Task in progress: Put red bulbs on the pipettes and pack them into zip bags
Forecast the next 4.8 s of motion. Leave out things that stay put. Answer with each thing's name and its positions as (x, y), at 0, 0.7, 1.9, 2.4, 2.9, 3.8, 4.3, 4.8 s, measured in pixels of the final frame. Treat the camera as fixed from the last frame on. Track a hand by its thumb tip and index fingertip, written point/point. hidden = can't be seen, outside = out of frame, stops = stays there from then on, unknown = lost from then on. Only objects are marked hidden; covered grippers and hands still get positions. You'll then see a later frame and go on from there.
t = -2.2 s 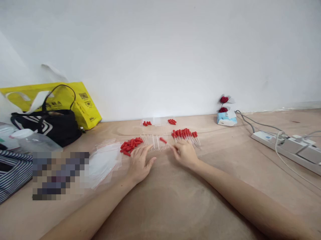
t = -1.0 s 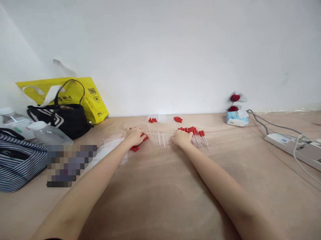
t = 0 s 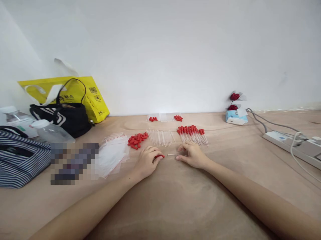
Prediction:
red rubber bulb: (160, 157) (162, 152) (164, 159) (164, 158) (184, 132) (173, 132) hidden hidden
clear glass pipette: (173, 155) (170, 152) (172, 158) (171, 158) (188, 139) (178, 138) hidden hidden
left hand: (162, 156)/(163, 158) (161, 153)/(165, 153) (165, 160)/(167, 161) (166, 159)/(166, 161) (159, 152)/(158, 141) (146, 132)/(143, 133) (148, 132)/(145, 135) (152, 128)/(151, 134)
right hand: (177, 157)/(179, 152) (176, 153)/(172, 153) (175, 159)/(172, 161) (174, 161)/(170, 160) (186, 136)/(186, 134) (176, 135)/(177, 137) (175, 136)/(176, 137) (180, 137)/(179, 136)

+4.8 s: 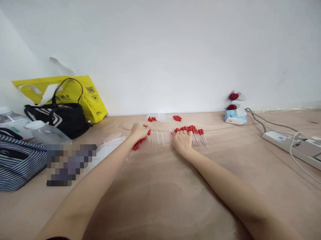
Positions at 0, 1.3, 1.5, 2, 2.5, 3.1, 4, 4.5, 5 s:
red rubber bulb: (149, 133) (161, 156) (161, 157) (162, 161) (162, 163) (162, 159) (174, 134) (172, 132) hidden
clear glass pipette: (172, 137) (171, 156) (170, 159) (170, 161) (170, 163) (170, 160) hidden hidden hidden
left hand: (150, 129)/(149, 135) (162, 157)/(164, 156) (162, 157)/(164, 158) (164, 162)/(165, 164) (165, 164)/(166, 165) (163, 160)/(165, 158) (160, 158)/(161, 153) (160, 158)/(161, 154) (144, 139)/(141, 138)
right hand: (179, 137)/(178, 137) (175, 157)/(177, 159) (173, 161)/(173, 163) (175, 161)/(174, 164) (172, 162)/(171, 164) (171, 161)/(171, 162) (178, 137)/(180, 139) (172, 135)/(175, 136) (171, 137)/(173, 138)

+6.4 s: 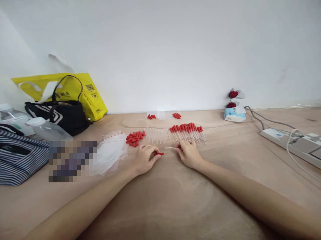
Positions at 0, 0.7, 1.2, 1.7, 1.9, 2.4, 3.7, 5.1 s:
red rubber bulb: (160, 154) (157, 152) (159, 155) (160, 157) (159, 155) (170, 132) hidden hidden
clear glass pipette: (172, 148) (166, 154) (167, 155) (168, 157) (167, 155) (175, 138) hidden hidden
left hand: (159, 154)/(159, 154) (159, 151)/(160, 152) (161, 155)/(162, 156) (162, 157)/(162, 159) (161, 156)/(161, 157) (158, 150)/(157, 143) (154, 146)/(153, 146) unknown
right hand: (177, 148)/(177, 149) (170, 156)/(166, 156) (174, 155)/(168, 157) (169, 157)/(165, 159) (168, 156)/(166, 157) (176, 140)/(174, 139) (172, 133)/(171, 135) (181, 150)/(183, 152)

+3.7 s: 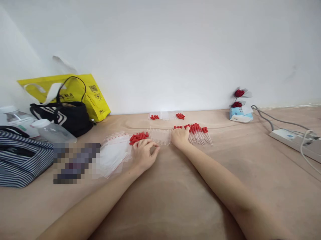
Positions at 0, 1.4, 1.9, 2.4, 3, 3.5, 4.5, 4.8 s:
red rubber bulb: hidden hidden (164, 159) (165, 154) (163, 156) (165, 159) (166, 156) (184, 125)
clear glass pipette: hidden (181, 151) (176, 157) (176, 154) (174, 157) (174, 158) (174, 158) (189, 132)
right hand: (176, 134)/(175, 136) (186, 152)/(188, 154) (180, 157)/(183, 154) (179, 154)/(180, 156) (177, 160)/(178, 162) (178, 158)/(175, 159) (175, 159)/(174, 160) (187, 132)/(187, 131)

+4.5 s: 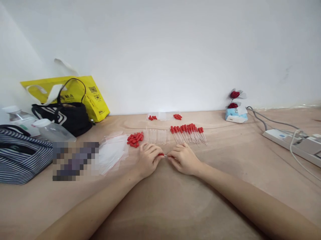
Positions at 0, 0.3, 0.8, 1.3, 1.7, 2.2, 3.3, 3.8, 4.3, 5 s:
red rubber bulb: (161, 155) (180, 125) hidden hidden hidden hidden hidden hidden hidden hidden
clear glass pipette: (169, 157) (184, 132) hidden hidden hidden hidden hidden hidden hidden hidden
red rubber bulb: hidden hidden hidden hidden hidden hidden (150, 132) (157, 137) (164, 152) (161, 151)
clear glass pipette: hidden hidden hidden hidden (171, 139) (177, 154) (176, 153) (179, 145) (175, 150) (171, 152)
left hand: (162, 154)/(163, 154) (157, 150)/(157, 145) (158, 152)/(158, 150) (152, 146)/(152, 145) (141, 141)/(139, 138) (141, 140)/(138, 137) (147, 132)/(146, 130) (157, 139)/(156, 138) (164, 152)/(166, 152) (164, 150)/(165, 151)
right hand: (170, 158)/(169, 159) (183, 132)/(183, 131) (174, 132)/(175, 134) (170, 135)/(172, 137) (173, 140)/(175, 141) (180, 154)/(183, 154) (179, 153)/(182, 154) (182, 146)/(183, 148) (178, 151)/(177, 153) (173, 156)/(171, 157)

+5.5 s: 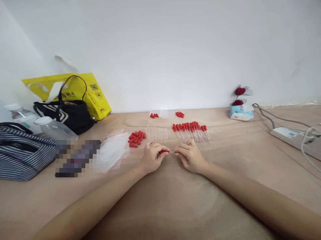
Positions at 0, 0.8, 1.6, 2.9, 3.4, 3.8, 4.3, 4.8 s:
red rubber bulb: hidden hidden (143, 136) (156, 146) (157, 160) (162, 151) stops
clear glass pipette: hidden hidden hidden (179, 151) (177, 153) (176, 149) (172, 152) (173, 153)
left hand: (168, 152)/(169, 153) (166, 154)/(166, 153) (147, 138)/(146, 134) (155, 141)/(155, 142) (159, 161)/(161, 156) (164, 152)/(166, 153) stops
right hand: (178, 153)/(174, 155) (178, 155)/(175, 155) (171, 133)/(171, 134) (186, 155)/(188, 155) (180, 155)/(184, 154) (180, 151)/(180, 153) (177, 154)/(176, 156) (177, 156)/(176, 157)

